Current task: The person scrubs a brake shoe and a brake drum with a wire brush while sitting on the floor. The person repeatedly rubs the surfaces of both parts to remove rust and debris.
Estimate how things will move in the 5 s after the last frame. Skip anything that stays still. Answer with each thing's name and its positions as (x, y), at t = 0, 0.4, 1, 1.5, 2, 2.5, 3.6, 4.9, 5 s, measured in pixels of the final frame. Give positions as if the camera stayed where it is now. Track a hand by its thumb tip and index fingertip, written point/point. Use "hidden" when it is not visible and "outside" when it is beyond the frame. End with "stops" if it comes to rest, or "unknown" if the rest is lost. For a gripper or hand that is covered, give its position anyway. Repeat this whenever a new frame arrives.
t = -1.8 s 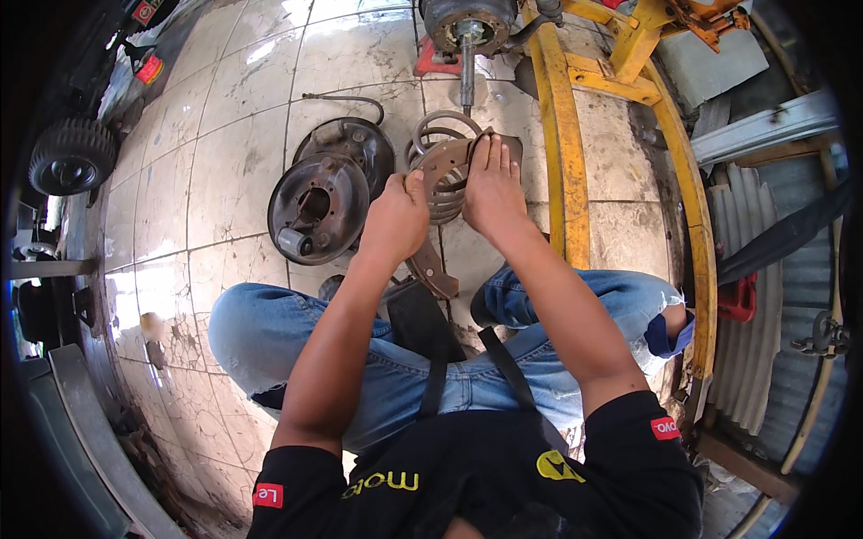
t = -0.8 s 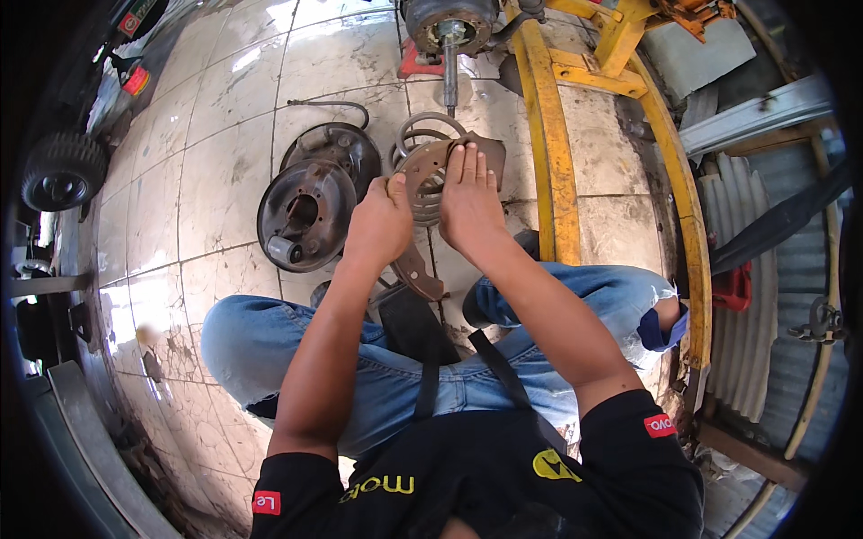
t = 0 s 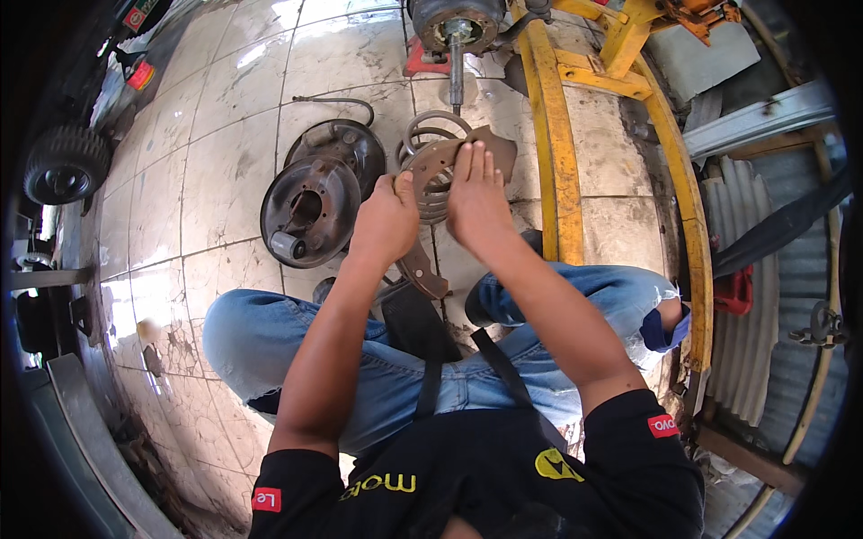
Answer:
right hand: (465, 196)/(473, 145) (465, 183)/(469, 136) (469, 188)/(466, 146) (469, 184)/(479, 135) (462, 173)/(478, 130) (464, 177)/(479, 135) (464, 193)/(475, 145) (468, 192)/(473, 139) (465, 201)/(466, 147)

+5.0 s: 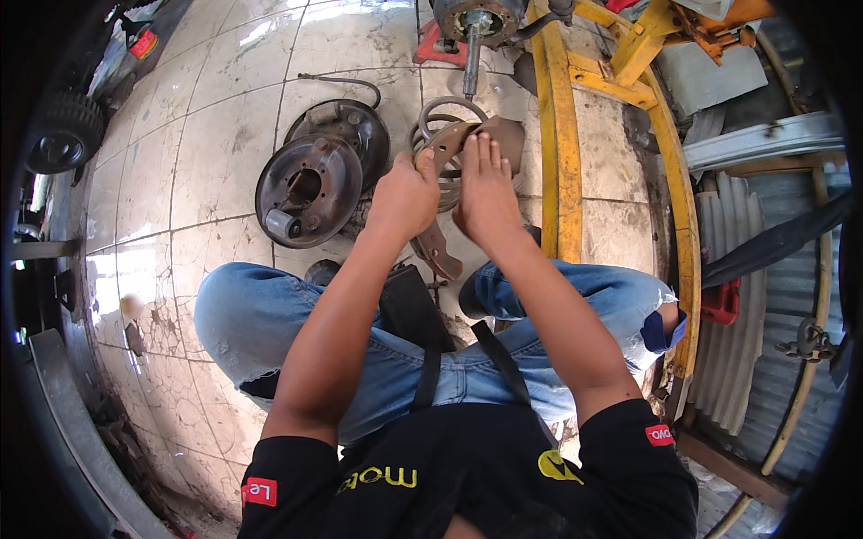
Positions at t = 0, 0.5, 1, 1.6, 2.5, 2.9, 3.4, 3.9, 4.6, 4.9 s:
curved rusty brake shoe: (437, 147) (439, 144) (439, 142) (435, 145) (402, 137) (395, 138) (388, 120) (409, 152) (439, 161) (416, 163)
brown sandpaper piece: (502, 139) (508, 135) (510, 133) (522, 123) (554, 144) (550, 146) (542, 141) (541, 112) (510, 105) (493, 119)
left hand: (427, 150)/(408, 163) (427, 148)/(409, 163) (425, 148)/(409, 163) (424, 149)/(411, 158) (407, 148)/(370, 132) (401, 153)/(367, 138) (402, 139)/(360, 115) (405, 145)/(393, 146) (430, 156)/(431, 173) (404, 156)/(405, 169)
right hand: (470, 191)/(476, 137) (480, 180)/(489, 129) (480, 174)/(489, 124) (523, 142)/(528, 113) (565, 145)/(563, 120) (563, 147)/(556, 126) (558, 147)/(549, 122) (555, 126)/(540, 96) (527, 132)/(510, 104) (511, 142)/(489, 108)

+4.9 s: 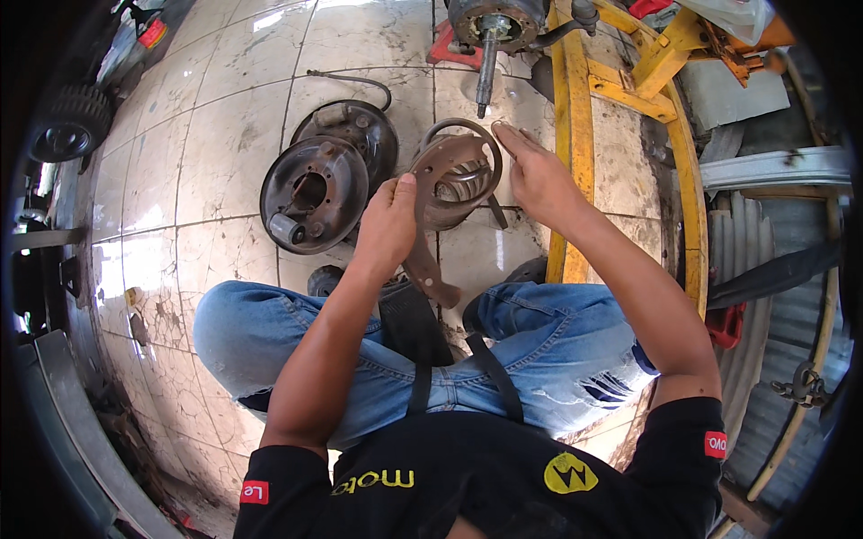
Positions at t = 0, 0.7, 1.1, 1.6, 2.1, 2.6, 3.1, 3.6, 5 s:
curved rusty brake shoe: (421, 179) (431, 166) (432, 165) (431, 165) (430, 163) (432, 159) (429, 165) (426, 165) (415, 168)
brown sandpaper piece: (503, 136) (496, 144) (500, 142) (487, 151) (492, 142) (490, 139) (535, 110) (490, 118) (490, 138)
left hand: (407, 173)/(409, 184) (417, 171)/(402, 192) (422, 171)/(402, 188) (419, 170)/(402, 188) (420, 168)/(404, 187) (418, 164)/(404, 186) (413, 164)/(406, 187) (407, 164)/(409, 186) (397, 151)/(410, 173)
right hand: (521, 162)/(499, 125) (483, 176)/(483, 127) (485, 166)/(492, 122) (478, 179)/(486, 134) (481, 162)/(489, 122) (482, 162)/(490, 117) (516, 142)/(526, 109) (477, 115)/(488, 120) (508, 123)/(497, 128)

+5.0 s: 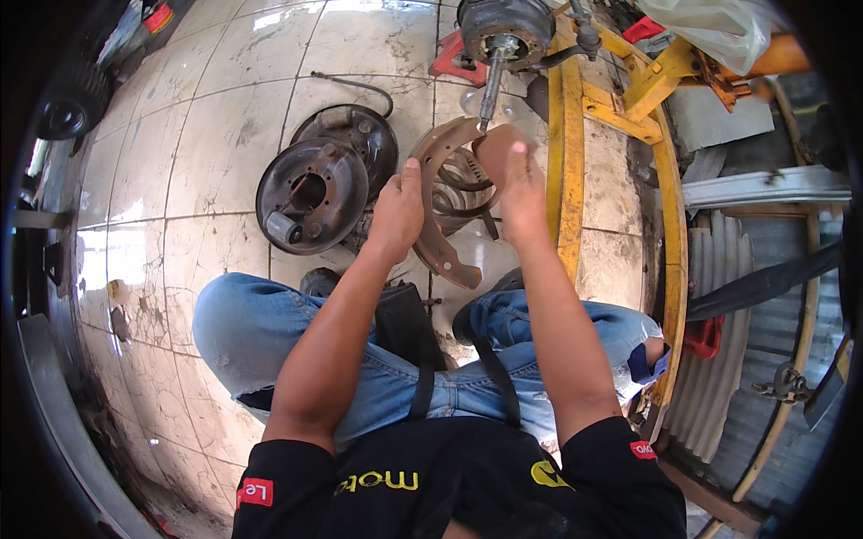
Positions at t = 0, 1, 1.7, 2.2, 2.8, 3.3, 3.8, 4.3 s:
curved rusty brake shoe: (426, 175) (479, 221) (467, 223) (468, 224) (471, 224) (475, 233) (477, 235) (469, 224)
brown sandpaper piece: (500, 152) (531, 155) (519, 167) (527, 161) (532, 166) stops
left hand: (413, 156)/(419, 179) (469, 248)/(453, 229) (460, 257)/(450, 230) (459, 260)/(448, 228) (465, 257)/(453, 220) (463, 265)/(460, 227) (467, 262)/(461, 226) (465, 258)/(454, 228)
right hand: (521, 140)/(506, 143) (543, 184)/(526, 142) (497, 214)/(505, 145) (502, 224)/(500, 154) (505, 233)/(494, 163) (503, 225)/(496, 171) (502, 206)/(497, 177) (506, 216)/(495, 185)

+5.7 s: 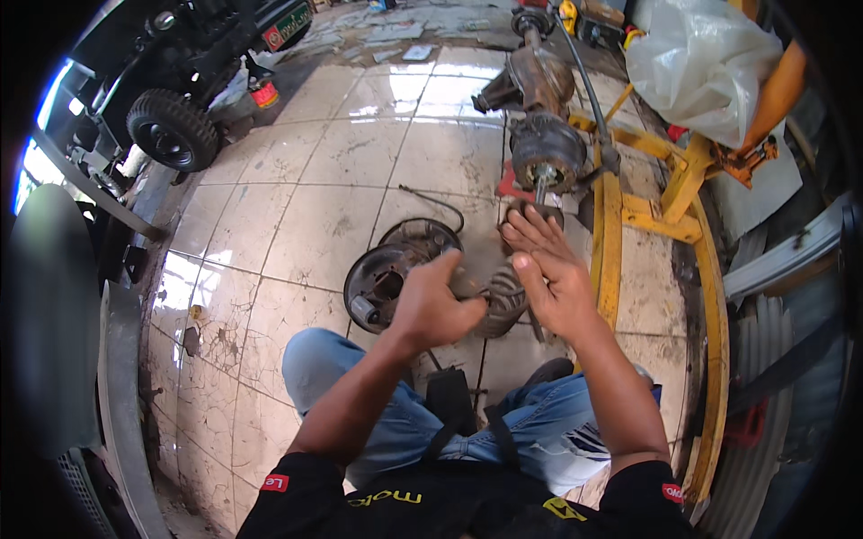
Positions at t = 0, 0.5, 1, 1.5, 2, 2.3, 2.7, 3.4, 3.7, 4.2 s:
curved rusty brake shoe: (477, 263) (490, 248) (456, 217) (481, 273) (472, 268) (472, 270) (478, 277) (485, 284) (483, 275) (487, 281)
brown sandpaper piece: (529, 225) (532, 200) (546, 208) (522, 207) (521, 220) (515, 223) stops
left hand: (477, 305)/(467, 279) (484, 274)/(476, 248) (454, 249)/(445, 230) (478, 293)/(470, 270) (465, 296)/(456, 270) (465, 299)/(456, 275) (468, 303)/(461, 273) (477, 309)/(468, 283) (477, 304)/(469, 276) (481, 307)/(473, 276)
right hand: (513, 262)/(504, 240) (521, 224)/(510, 207) (554, 217)/(542, 214) (496, 245)/(495, 220) (505, 258)/(501, 229) stops

